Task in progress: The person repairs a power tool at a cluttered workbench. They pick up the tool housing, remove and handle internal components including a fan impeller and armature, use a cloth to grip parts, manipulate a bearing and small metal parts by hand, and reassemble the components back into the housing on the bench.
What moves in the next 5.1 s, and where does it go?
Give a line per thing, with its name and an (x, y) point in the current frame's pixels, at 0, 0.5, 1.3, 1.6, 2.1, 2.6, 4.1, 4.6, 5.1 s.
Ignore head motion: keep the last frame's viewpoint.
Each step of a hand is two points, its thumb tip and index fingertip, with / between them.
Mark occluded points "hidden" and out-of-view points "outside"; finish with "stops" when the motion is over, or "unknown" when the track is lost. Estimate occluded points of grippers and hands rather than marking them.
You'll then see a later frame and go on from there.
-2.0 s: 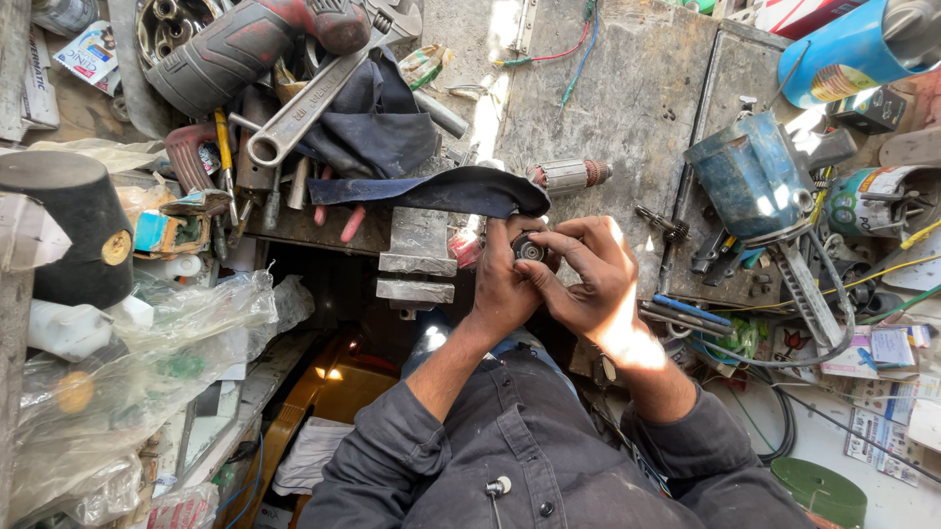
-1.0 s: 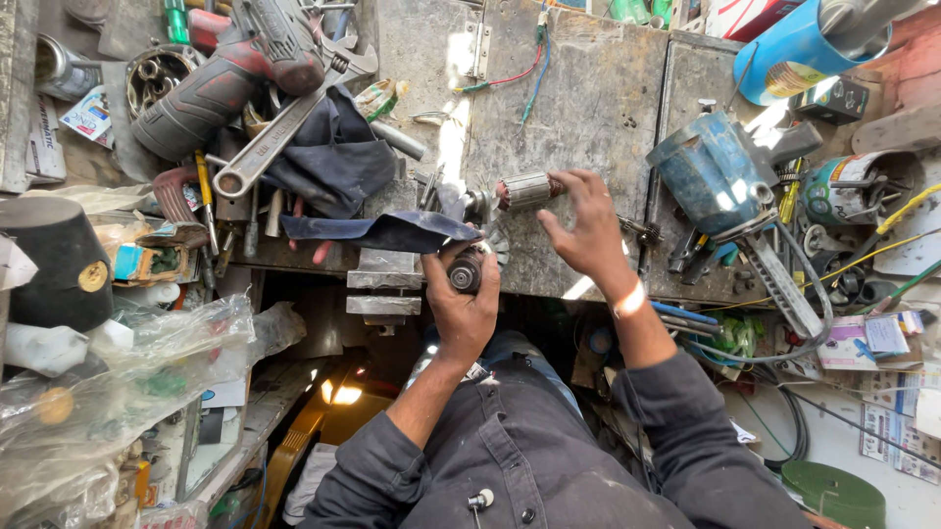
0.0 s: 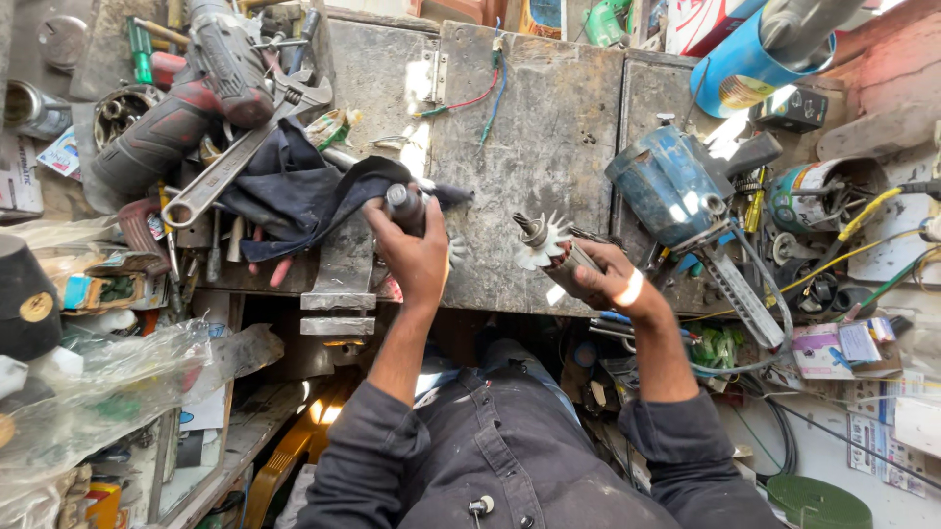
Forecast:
armature with black fan: (406, 207) (460, 157) (467, 188) stops
armature with white fan: (566, 260) (566, 256) (566, 258) (564, 264) (565, 272) (495, 286) (469, 288) (479, 309) (478, 310)
metal bearing puller: (389, 219) (389, 219) (389, 219) (389, 219) (389, 219) (389, 219) (389, 219) (396, 225) (415, 202)
left hand: (434, 199)/(393, 190) (489, 156)/(443, 119) (524, 271)/(533, 233) (514, 275)/(525, 242) (480, 283)/(495, 254) (485, 290)/(540, 251) (500, 284)/(479, 254) (499, 305)/(486, 290) (495, 312)/(485, 293)
right hand: (576, 274)/(551, 250) (551, 291)/(551, 239) (545, 288)/(562, 233) (545, 294)/(562, 237) (543, 304)/(558, 246) (501, 331)/(494, 278) (488, 301)/(463, 286) (408, 241)/(381, 207) (421, 205)/(402, 187)

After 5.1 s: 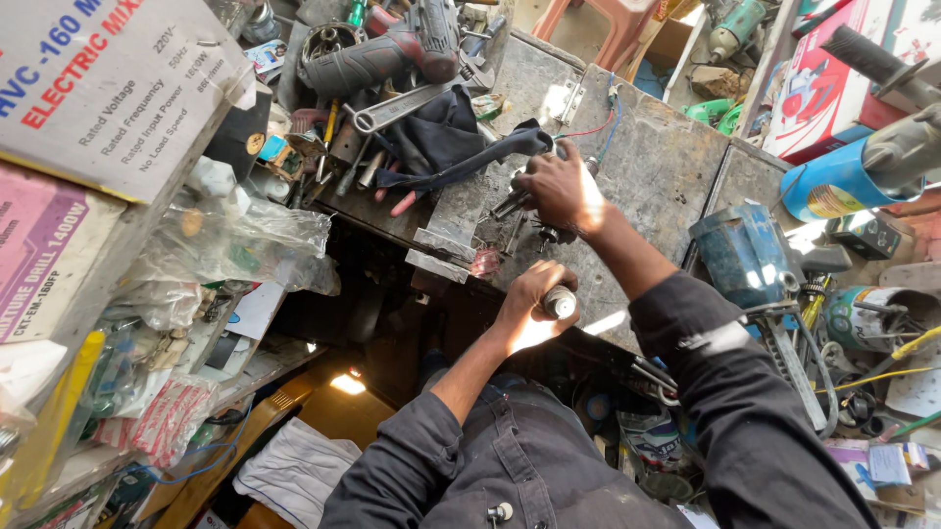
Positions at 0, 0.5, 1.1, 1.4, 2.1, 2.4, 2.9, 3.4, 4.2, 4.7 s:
armature with white fan: (556, 301) (548, 279) (563, 274) (579, 282) (571, 274) (565, 269) (560, 265) stops
metal bearing puller: (516, 200) (629, 268) (643, 268) (631, 277) (627, 258) (628, 248) (619, 249) stops
left hand: (569, 309)/(568, 288) (575, 286)/(563, 270) (593, 282)/(591, 248) (613, 293)/(614, 255) (612, 284)/(603, 258) (609, 280)/(594, 261) (603, 274)/(595, 250) stops
right hand: (525, 203)/(514, 182) (630, 279)/(637, 256) (639, 282)/(651, 260) (622, 291)/(636, 254) (636, 259)/(645, 248) (635, 257)/(655, 232) (650, 255)/(646, 231) (647, 253)/(655, 227) (643, 249)/(654, 233) (645, 246)/(655, 236)

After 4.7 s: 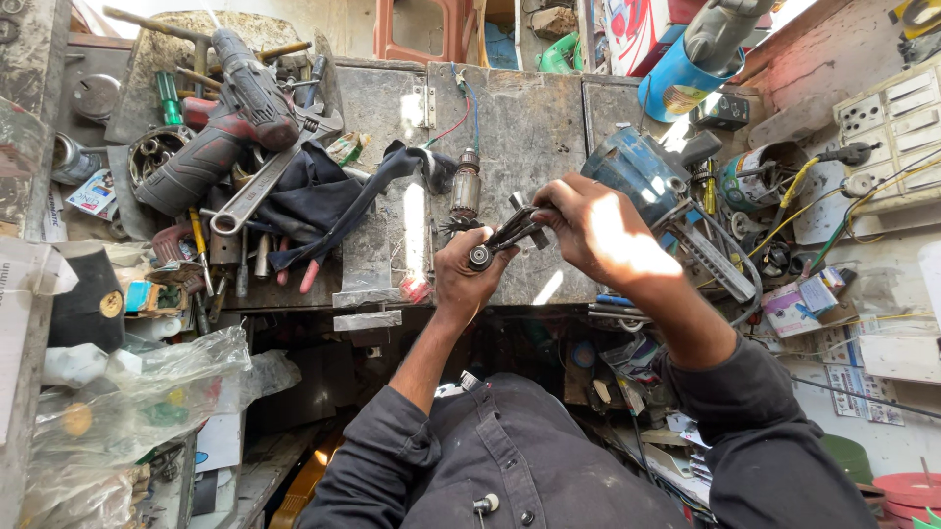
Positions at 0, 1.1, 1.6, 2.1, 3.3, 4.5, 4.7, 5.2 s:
armature with white fan: (478, 257) (479, 255) (478, 257) (480, 252) (478, 252) (506, 244) stops
metal bearing puller: (515, 226) (518, 224) (519, 225) (519, 221) (525, 217) (534, 213) (533, 218) (533, 222)
left hand: (516, 249)/(497, 238) (516, 249)/(499, 236) (516, 249)/(499, 233) (516, 245)/(499, 230) (515, 245)/(498, 230) (543, 261)/(514, 214) (534, 252)/(515, 218) (533, 252)/(513, 225)
right hand: (537, 218)/(540, 205) (541, 215)/(551, 188) (542, 207)/(551, 197) (536, 200)/(549, 192) (538, 219)/(549, 174) (531, 211)/(538, 195) (531, 214)/(538, 198) (556, 214)/(557, 187)

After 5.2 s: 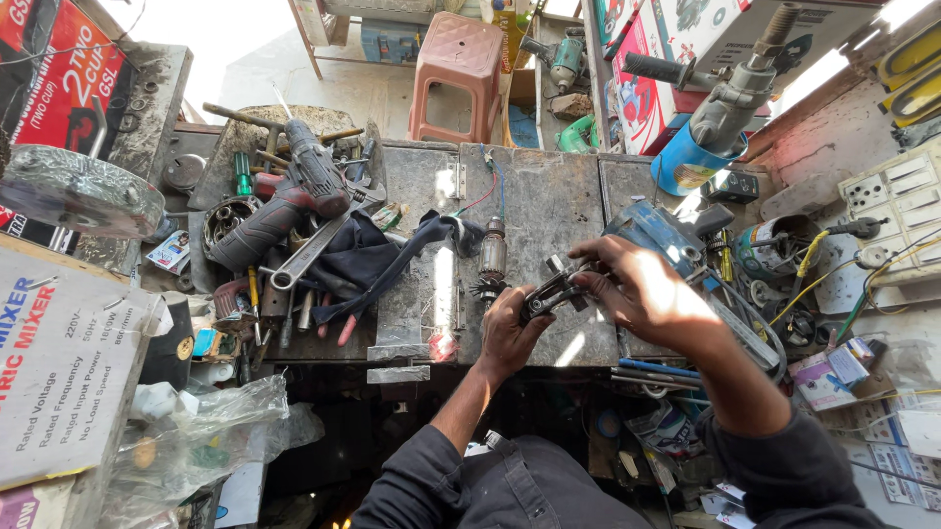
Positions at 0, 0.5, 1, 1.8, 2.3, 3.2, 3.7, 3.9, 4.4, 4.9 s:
armature with white fan: (529, 309) (531, 319) (532, 330) stops
metal bearing puller: (556, 288) (558, 298) (559, 313) stops
left hand: (556, 316)/(537, 290) (560, 329)/(540, 298) (563, 341)/(543, 308) (555, 335)/(537, 306) (556, 333)/(539, 304) (556, 334)/(539, 304) stops
right hand: (578, 281)/(577, 258) (575, 302)/(593, 281) (576, 320)/(600, 301) (577, 314)/(584, 294) (575, 309)/(588, 293) (582, 314)/(575, 292) (574, 324)/(572, 292) (573, 317)/(593, 301) (578, 314)/(589, 300) (586, 320)/(587, 296)

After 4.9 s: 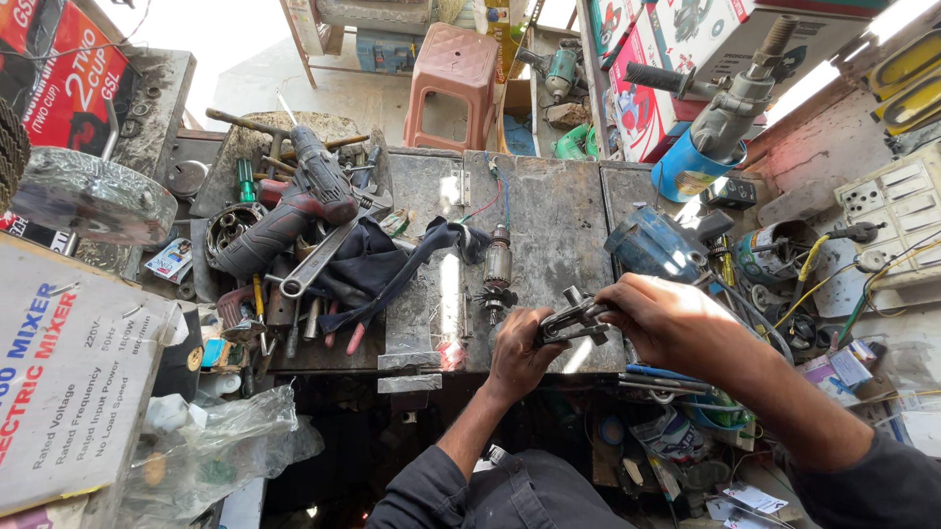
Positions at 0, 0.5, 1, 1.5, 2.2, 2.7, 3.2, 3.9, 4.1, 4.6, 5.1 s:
armature with white fan: (540, 334) (541, 336) (543, 338) (545, 344) (536, 341) (523, 330) (528, 328) (538, 323) (540, 321) (483, 388) (344, 412)
metal bearing puller: (572, 319) (575, 323) (577, 325) (579, 340) (561, 332) (532, 316) (543, 311) (562, 300) (569, 290) (502, 325) (371, 329)
slim metal wrench: hidden hidden hidden hidden hidden hidden hidden (744, 247) (768, 222) (734, 238) (455, 411)
left hand: (573, 347)/(553, 314) (576, 350)/(557, 317) (573, 351)/(557, 319) (561, 356)/(562, 323) (558, 346)/(546, 317) (537, 332)/(527, 309) (547, 329)/(530, 306) (560, 323)/(542, 299) (562, 316)/(547, 293) (502, 369)/(498, 337) (371, 366)/(369, 345)
right hand: (604, 326)/(605, 302) (598, 329)/(611, 304) (596, 340)/(615, 314) (565, 366)/(568, 331) (562, 353)/(564, 323) (753, 252)/(748, 238) (694, 259)/(705, 249) (727, 241)/(741, 239) (754, 219)/(767, 223) (736, 231)/(740, 227) (459, 416)/(453, 409)

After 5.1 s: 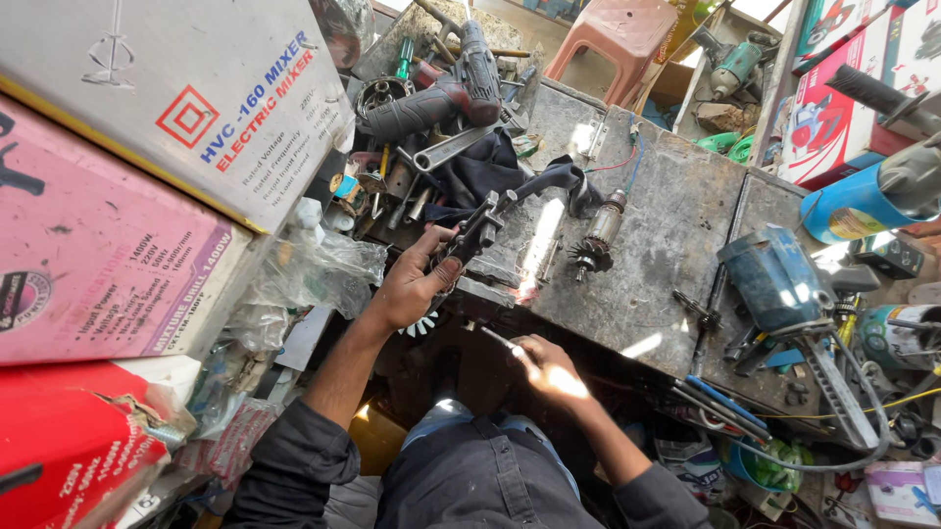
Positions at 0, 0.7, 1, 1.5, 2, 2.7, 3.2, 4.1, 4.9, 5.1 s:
armature with white fan: (425, 291) (414, 290) (426, 276) (430, 270) (434, 269) (434, 276) hidden hidden hidden hidden
metal bearing puller: (475, 229) (473, 248) (480, 258) (482, 257) (485, 258) (488, 270) (490, 281) stops
slim metal wrench: (507, 344) (492, 332) (492, 332) (500, 338) (466, 326) (436, 320) (480, 339) (485, 342) (486, 344) (495, 349)
left hand: (463, 261)/(466, 244) (455, 269)/(455, 256) (458, 275)/(460, 252) (458, 273)/(461, 237) (461, 271)/(462, 244) (460, 283)/(462, 258) (462, 290)/(461, 266) stops
right hand: (510, 350)/(505, 341) (470, 317)/(470, 326) (476, 323)/(484, 337) (479, 325)/(479, 352) (428, 286)/(424, 273) (418, 282)/(396, 289) (453, 315)/(453, 368) (464, 339)/(476, 385) (476, 350)/(485, 362) (479, 330)/(486, 373)

